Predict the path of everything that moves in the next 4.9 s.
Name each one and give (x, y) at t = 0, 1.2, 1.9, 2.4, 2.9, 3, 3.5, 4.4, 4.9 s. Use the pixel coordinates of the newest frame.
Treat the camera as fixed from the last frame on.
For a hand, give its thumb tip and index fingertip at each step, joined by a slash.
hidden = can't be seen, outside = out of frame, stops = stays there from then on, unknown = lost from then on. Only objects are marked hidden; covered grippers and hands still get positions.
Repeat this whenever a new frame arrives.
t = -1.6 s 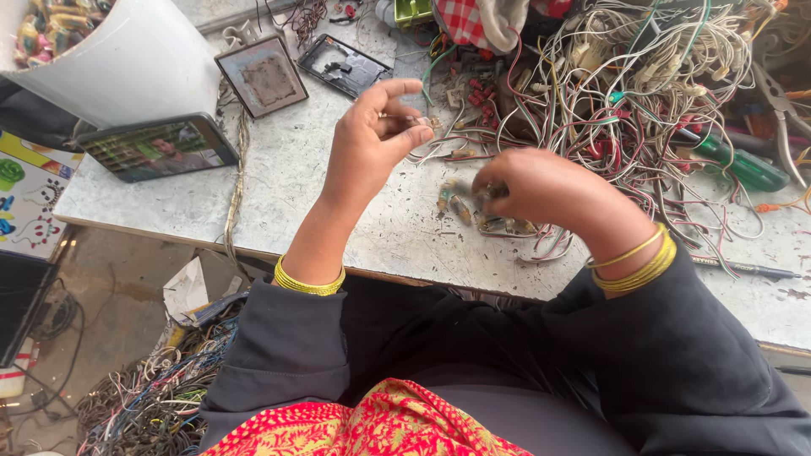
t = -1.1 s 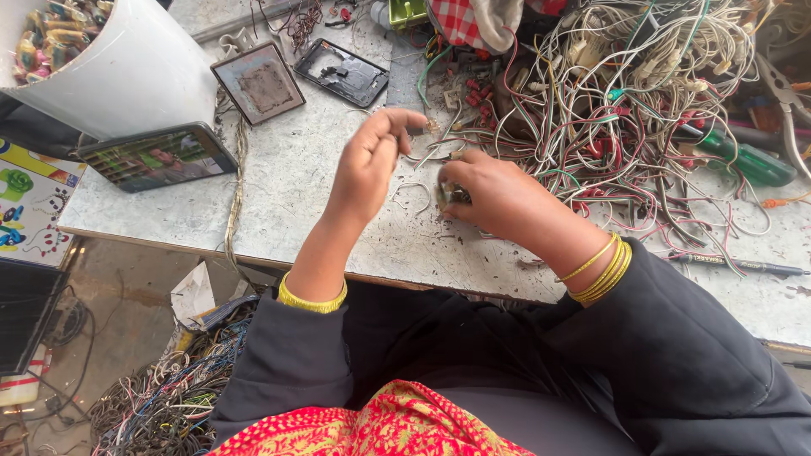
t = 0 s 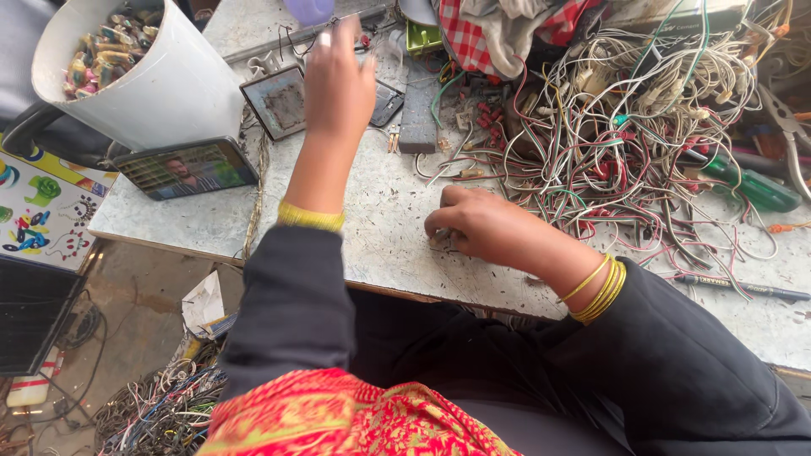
first handful of small cut connectors: hidden (485, 161) (449, 178) (471, 212) (91, 32) stops
left hand: (380, 63)/(364, 48) (492, 242)/(486, 210) (437, 166)/(462, 155) (464, 167)/(480, 164) outside outside (485, 126)/(499, 109) (485, 173)/(477, 161) (478, 181)/(476, 166)
right hand: (461, 241)/(431, 231) (480, 173)/(477, 145) (461, 175)/(456, 150) (462, 165)/(464, 144) (516, 112)/(516, 98) (523, 105)/(522, 93) (526, 131)/(515, 116) (512, 168)/(508, 156) (502, 166)/(509, 148)

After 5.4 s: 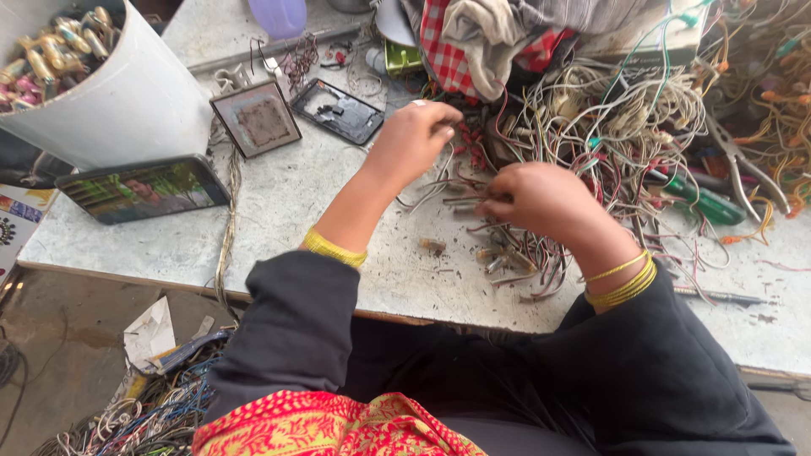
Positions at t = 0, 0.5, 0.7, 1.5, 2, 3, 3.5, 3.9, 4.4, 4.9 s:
left hand: (453, 132)/(458, 118) (476, 118)/(479, 111) (476, 130)/(471, 112) (479, 118)/(475, 119) (485, 115)/(487, 110) (449, 121)/(460, 120) (453, 139)/(450, 126) (453, 83)/(453, 82) (452, 227)/(445, 202) (434, 239)/(418, 212)
right hand: (481, 207)/(493, 198) (526, 135)/(512, 115) (522, 140)/(512, 129) (521, 129)/(519, 112) (525, 135)/(524, 129) (520, 126)/(522, 114) (511, 136)/(511, 122) (476, 198)/(471, 182) (471, 201)/(473, 191) (454, 229)/(443, 205)

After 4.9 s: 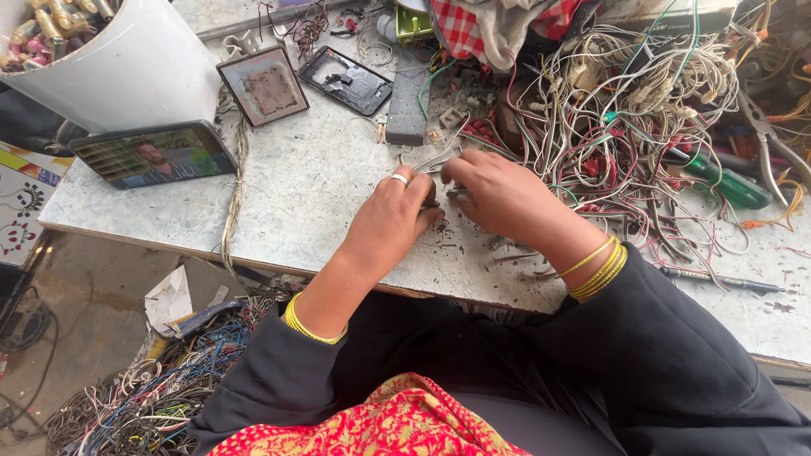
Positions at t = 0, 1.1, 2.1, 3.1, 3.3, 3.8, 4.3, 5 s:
handful of small yellowish cut connectors: hidden (500, 228) (422, 214) (451, 220) (440, 221) hidden hidden hidden
left hand: (439, 215)/(424, 186) (505, 229)/(505, 206) (433, 171)/(440, 182) (436, 183)/(461, 194) (436, 194)/(463, 185) outside outside (454, 170)/(445, 158)
right hand: (460, 205)/(449, 180) (517, 189)/(536, 180) (527, 233)/(527, 216) (508, 181)/(501, 166) (443, 228)/(422, 208) (555, 241)/(552, 223) (549, 265)/(545, 251) (503, 177)/(496, 144)

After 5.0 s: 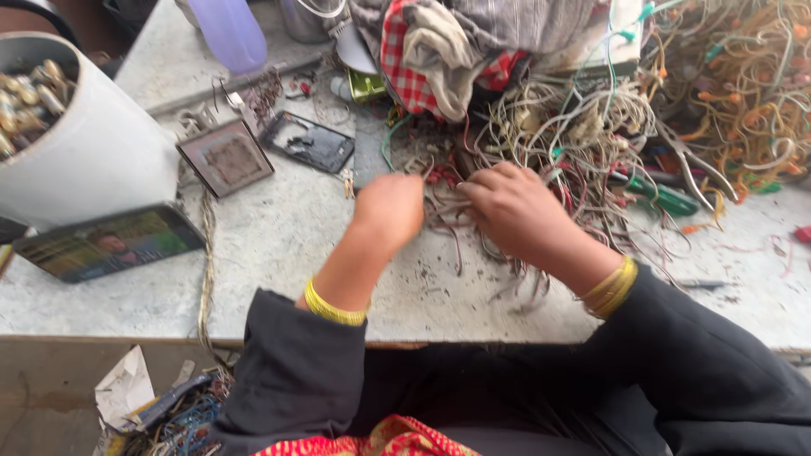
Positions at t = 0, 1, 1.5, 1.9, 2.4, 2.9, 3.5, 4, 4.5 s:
bundle of short grey, red and white wires: (444, 209) (571, 124) (442, 181) (450, 169) (431, 182) (417, 165) (402, 151) (438, 166) (476, 176)
left hand: (421, 212)/(411, 201) (439, 241)/(418, 226) (433, 171)/(443, 169) (443, 182)/(443, 148) (411, 157)/(433, 153) (416, 150)/(437, 155) (424, 148)/(423, 153) (444, 162)/(454, 169) (488, 200)/(471, 190)
right hand: (471, 215)/(460, 186) (560, 134)/(557, 131) (478, 174)/(473, 168) (468, 178)/(467, 159) (451, 211)/(444, 165) (487, 167)/(482, 148) (458, 216)/(463, 214) (495, 182)/(483, 157) (520, 199)/(550, 170)

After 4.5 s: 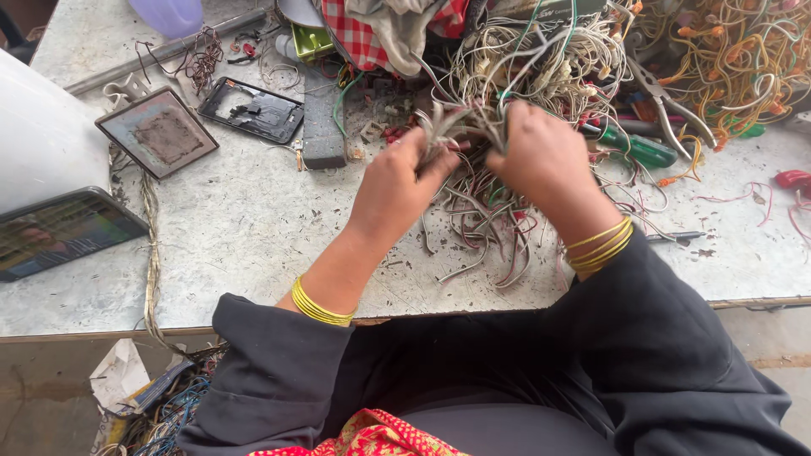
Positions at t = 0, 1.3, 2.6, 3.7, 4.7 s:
bundle of short grey, red and white wires: (441, 137) (415, 128) (424, 147) (399, 151) (399, 134)
looped white cable: hidden hidden (535, 173) (471, 205) hidden
yellow wire with red connector: hidden (445, 64) (445, 64) (445, 64) (464, 84)
left hand: (451, 161)/(434, 151) (439, 139)/(427, 108) (433, 174)/(435, 118) (437, 170)/(431, 132) (424, 154)/(417, 122)
right hand: (489, 159)/(520, 125) (475, 118)/(469, 110) (504, 124)/(465, 73) (472, 156)/(481, 148) (502, 105)/(509, 37)

